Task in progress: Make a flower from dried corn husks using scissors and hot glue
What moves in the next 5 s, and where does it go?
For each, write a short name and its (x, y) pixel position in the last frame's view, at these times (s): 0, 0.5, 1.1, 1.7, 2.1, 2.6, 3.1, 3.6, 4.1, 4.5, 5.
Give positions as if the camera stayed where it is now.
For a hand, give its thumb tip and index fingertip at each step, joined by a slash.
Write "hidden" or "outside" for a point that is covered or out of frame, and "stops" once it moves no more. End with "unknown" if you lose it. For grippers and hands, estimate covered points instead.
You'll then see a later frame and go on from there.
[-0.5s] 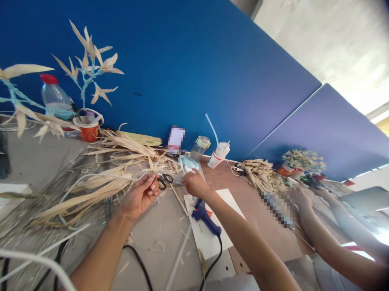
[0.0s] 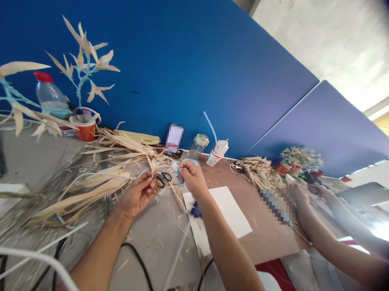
corn husk flower on white wire stem: (153, 167) (156, 167) (163, 172) (165, 173) (167, 174) (168, 174) (159, 169) (156, 168) (148, 164) (144, 163) (149, 165)
light blue ribbon: (181, 173) (168, 177) (171, 180) (170, 181) (171, 181) (171, 182) (170, 179) (184, 177) (182, 177) (189, 182) (194, 185)
left hand: (155, 179)/(155, 175) (157, 180)/(158, 178) (162, 184)/(162, 181) (164, 183)/(161, 181) (167, 182)/(164, 181) (168, 182)/(164, 183) (161, 179)/(157, 178) (159, 178)/(154, 177) (151, 174)/(146, 173) (148, 173)/(142, 172) (152, 174)/(147, 173)
right hand: (180, 168)/(180, 169) (170, 183)/(169, 178) (170, 181)/(172, 177) (167, 183)/(168, 185) (168, 182)/(168, 188) (168, 183)/(167, 186) (180, 177)/(178, 174) (191, 168)/(190, 179) (198, 189)/(190, 186) (190, 184)/(186, 188) (194, 180)/(192, 178)

